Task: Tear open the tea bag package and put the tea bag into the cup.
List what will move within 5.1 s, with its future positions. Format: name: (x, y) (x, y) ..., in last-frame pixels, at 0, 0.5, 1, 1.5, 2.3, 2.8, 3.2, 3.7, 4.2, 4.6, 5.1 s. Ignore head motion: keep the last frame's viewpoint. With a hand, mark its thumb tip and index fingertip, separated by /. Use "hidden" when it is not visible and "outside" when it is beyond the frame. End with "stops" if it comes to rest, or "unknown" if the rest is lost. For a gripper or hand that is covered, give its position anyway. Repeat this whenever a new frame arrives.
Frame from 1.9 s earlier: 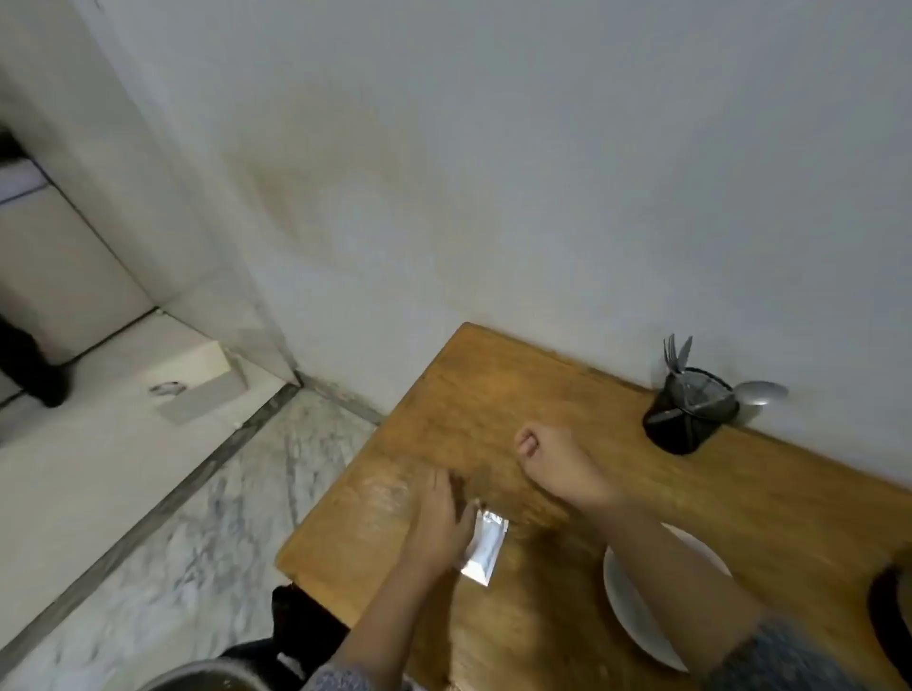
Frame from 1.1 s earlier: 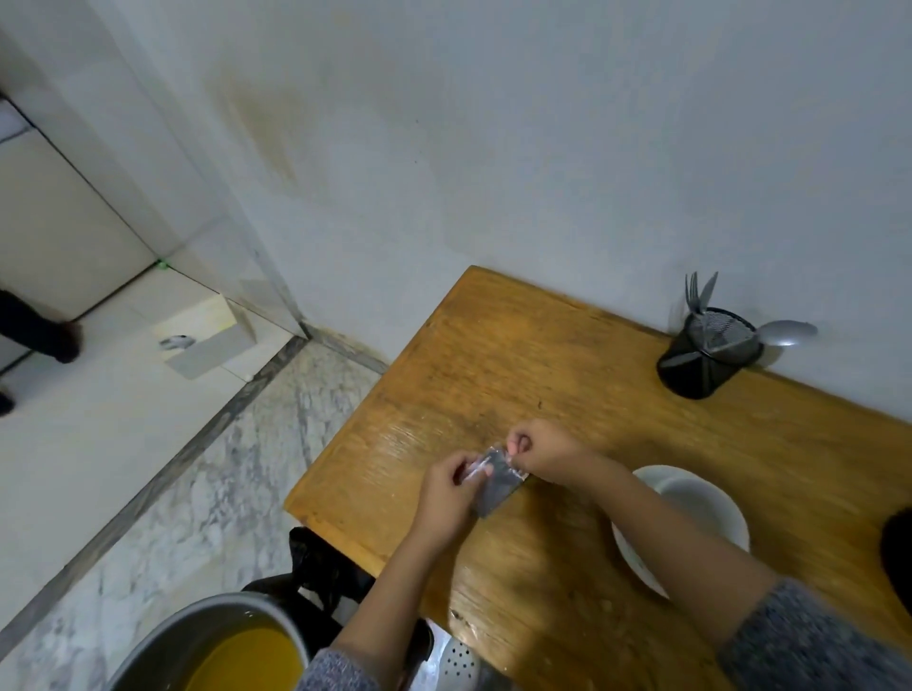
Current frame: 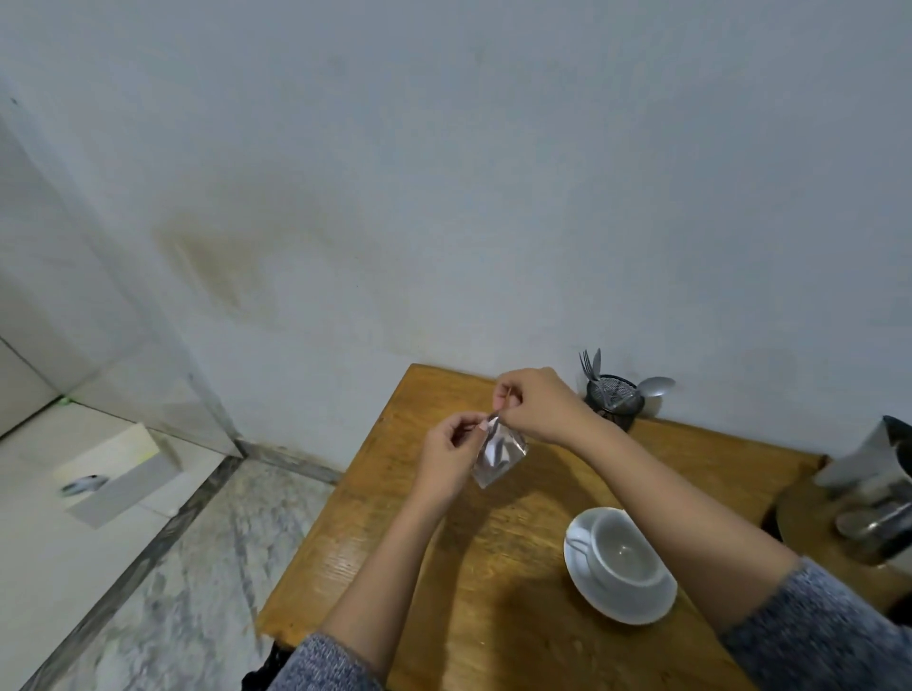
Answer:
silver foil tea sachet: (499, 453) (488, 453) (482, 447) (428, 431) (388, 449) (426, 478) (555, 454) (656, 498) (657, 528) (641, 535) (629, 535)
narrow silver foil strip: hidden hidden hidden (447, 427) (456, 541) (450, 566) stops
left hand: (487, 424)/(491, 420) (483, 422)/(492, 421) (486, 414)/(496, 415) (423, 402)/(434, 410) (373, 424)/(382, 422) (413, 448)/(419, 446) (540, 424)/(546, 422) (623, 485)/(622, 465) (639, 501)/(654, 500) (623, 523)/(630, 529) (614, 519)/(616, 519)
right hand: (510, 412)/(494, 416) (496, 422)/(486, 422) (499, 419)/(485, 418) (454, 440)/(449, 444) (476, 525)/(467, 518) (457, 543)/(457, 526) (553, 474)/(558, 472) (661, 507)/(678, 510) (670, 534)/(680, 524) (656, 530)/(652, 531) (641, 529)/(638, 533)

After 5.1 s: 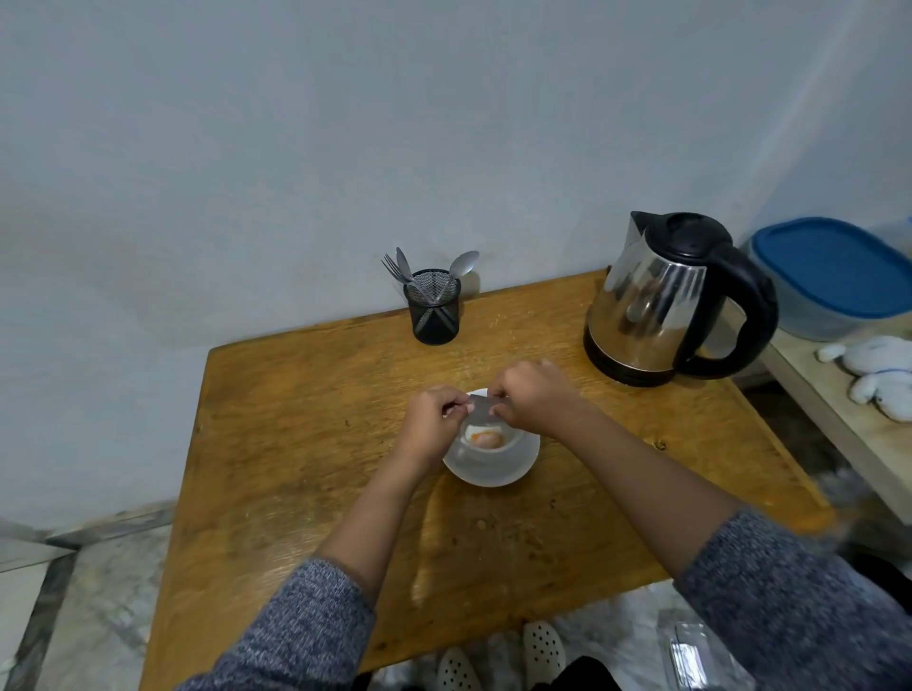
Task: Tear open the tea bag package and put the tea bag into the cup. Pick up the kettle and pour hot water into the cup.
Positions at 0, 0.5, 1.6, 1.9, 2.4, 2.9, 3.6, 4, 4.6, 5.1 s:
silver foil tea sachet: (483, 412) (480, 407) (486, 406) (484, 405) (442, 399) (355, 528) (341, 534) stops
steel electric kettle with black handle: (660, 299) (660, 299) (660, 299) (660, 299) (660, 299) (660, 299) (660, 299) (660, 299) (660, 303) (651, 240)
left hand: (468, 404)/(471, 402) (464, 406)/(466, 401) (471, 405)/(475, 402) (466, 397)/(469, 395) (419, 406)/(428, 409) (323, 533)/(336, 539) (382, 486)/(378, 460) (446, 429)/(454, 424) (457, 429)/(462, 426) (467, 437)/(466, 424)
right hand: (492, 401)/(492, 405) (488, 407)/(497, 411) (493, 408)/(500, 403) (504, 403)/(494, 401) (461, 412)/(467, 406) (365, 536)/(362, 522) (424, 436)/(409, 423) (784, 224)/(769, 215) (780, 291)/(752, 302) (792, 184)/(770, 229)

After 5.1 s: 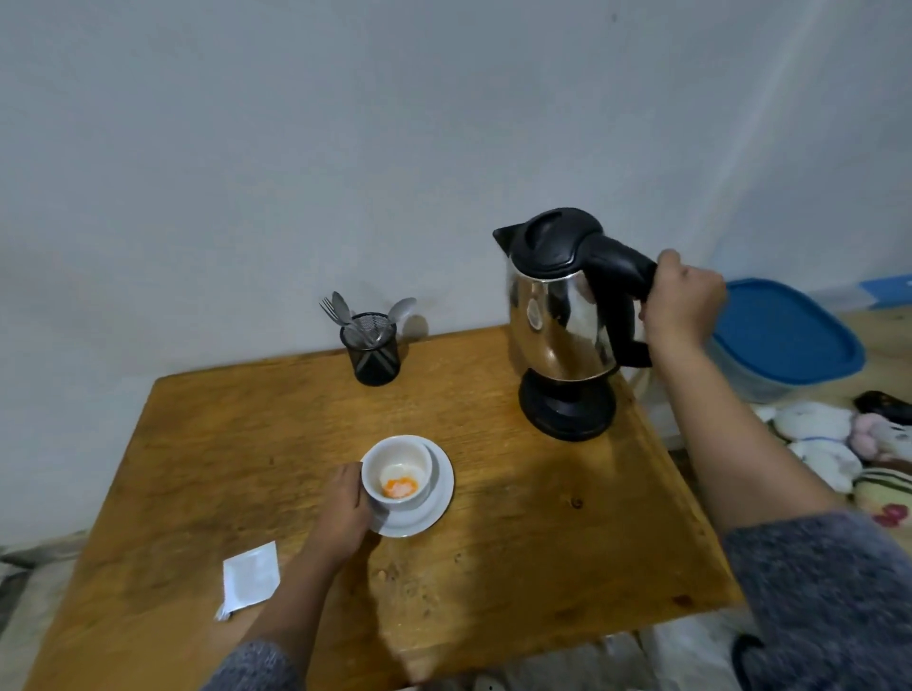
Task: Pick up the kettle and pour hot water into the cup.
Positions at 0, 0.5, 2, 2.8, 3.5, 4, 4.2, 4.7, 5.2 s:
steel electric kettle with black handle: (563, 296) (495, 409) stops
right hand: (672, 256)/(651, 298) (501, 311)/(521, 347) (436, 338)/(458, 357) (428, 334)/(449, 355) (423, 337)/(440, 354) (419, 336)/(439, 354) (422, 337)/(439, 354) (425, 335)/(442, 354) (416, 334)/(433, 354)

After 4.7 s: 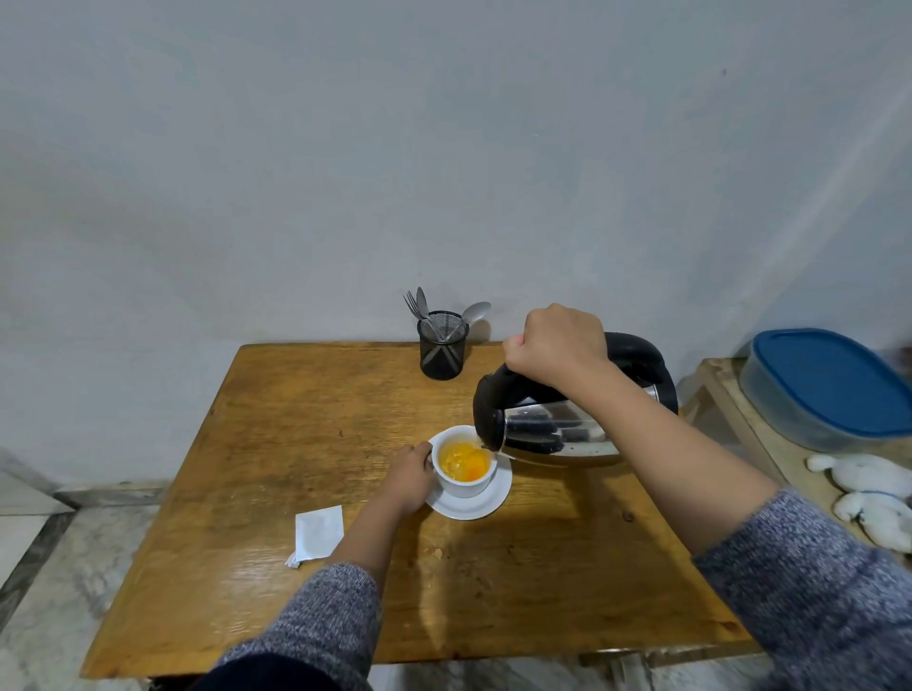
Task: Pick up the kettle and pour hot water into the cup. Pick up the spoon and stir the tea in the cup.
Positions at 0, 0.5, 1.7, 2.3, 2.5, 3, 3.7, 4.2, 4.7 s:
steel electric kettle with black handle: (570, 407) (568, 409) (562, 409) (564, 418) (568, 425) (635, 375) (648, 377) (632, 378) (637, 380)
right hand: (522, 333)/(540, 350) (514, 331)/(532, 349) (507, 334)/(527, 354) (550, 330)/(570, 354) (614, 327)/(627, 357) (762, 356)/(735, 370) (777, 380)/(750, 391) (759, 366)/(729, 383) (752, 348)/(725, 354)

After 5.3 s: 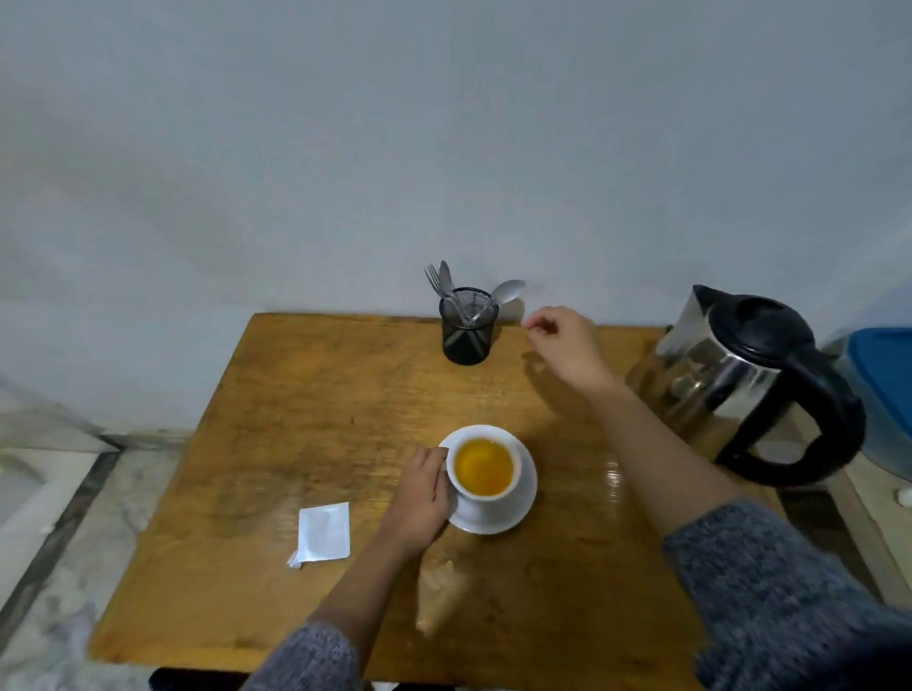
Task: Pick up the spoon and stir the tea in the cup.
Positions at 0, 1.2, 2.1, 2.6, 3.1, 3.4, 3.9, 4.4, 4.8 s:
small metal spoon: (450, 288) (439, 289) (504, 432) (477, 443) (473, 460) (477, 464) (480, 455) (473, 448) (471, 461)
right hand: (534, 331)/(520, 326) (458, 294)/(450, 298) (518, 400)/(503, 410) (473, 430)/(470, 430) (478, 451)/(473, 456) (466, 446)/(459, 449) (474, 442)/(467, 442) (465, 427)/(461, 435) (463, 445)/(460, 448)

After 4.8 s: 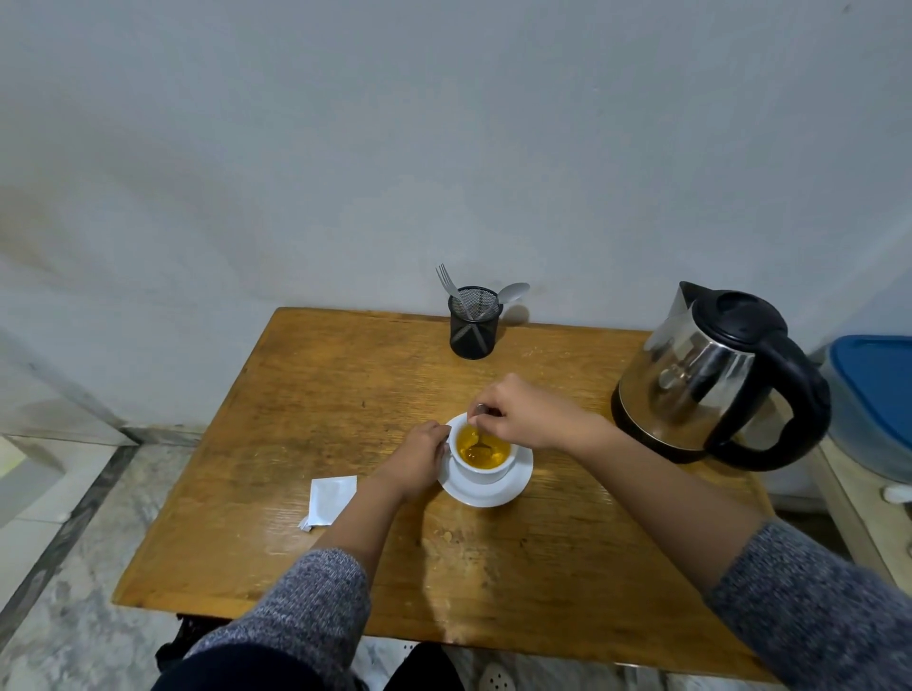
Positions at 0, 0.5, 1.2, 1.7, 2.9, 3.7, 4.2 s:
small metal spoon: (479, 435) (485, 430) (487, 433) (487, 426) (518, 397) (559, 457) (550, 466)
right hand: (472, 418)/(469, 422) (477, 409)/(475, 413) (476, 409)/(475, 415) (481, 397)/(480, 404) (536, 369)/(528, 373) (567, 484)/(567, 480) (552, 499)/(553, 491)

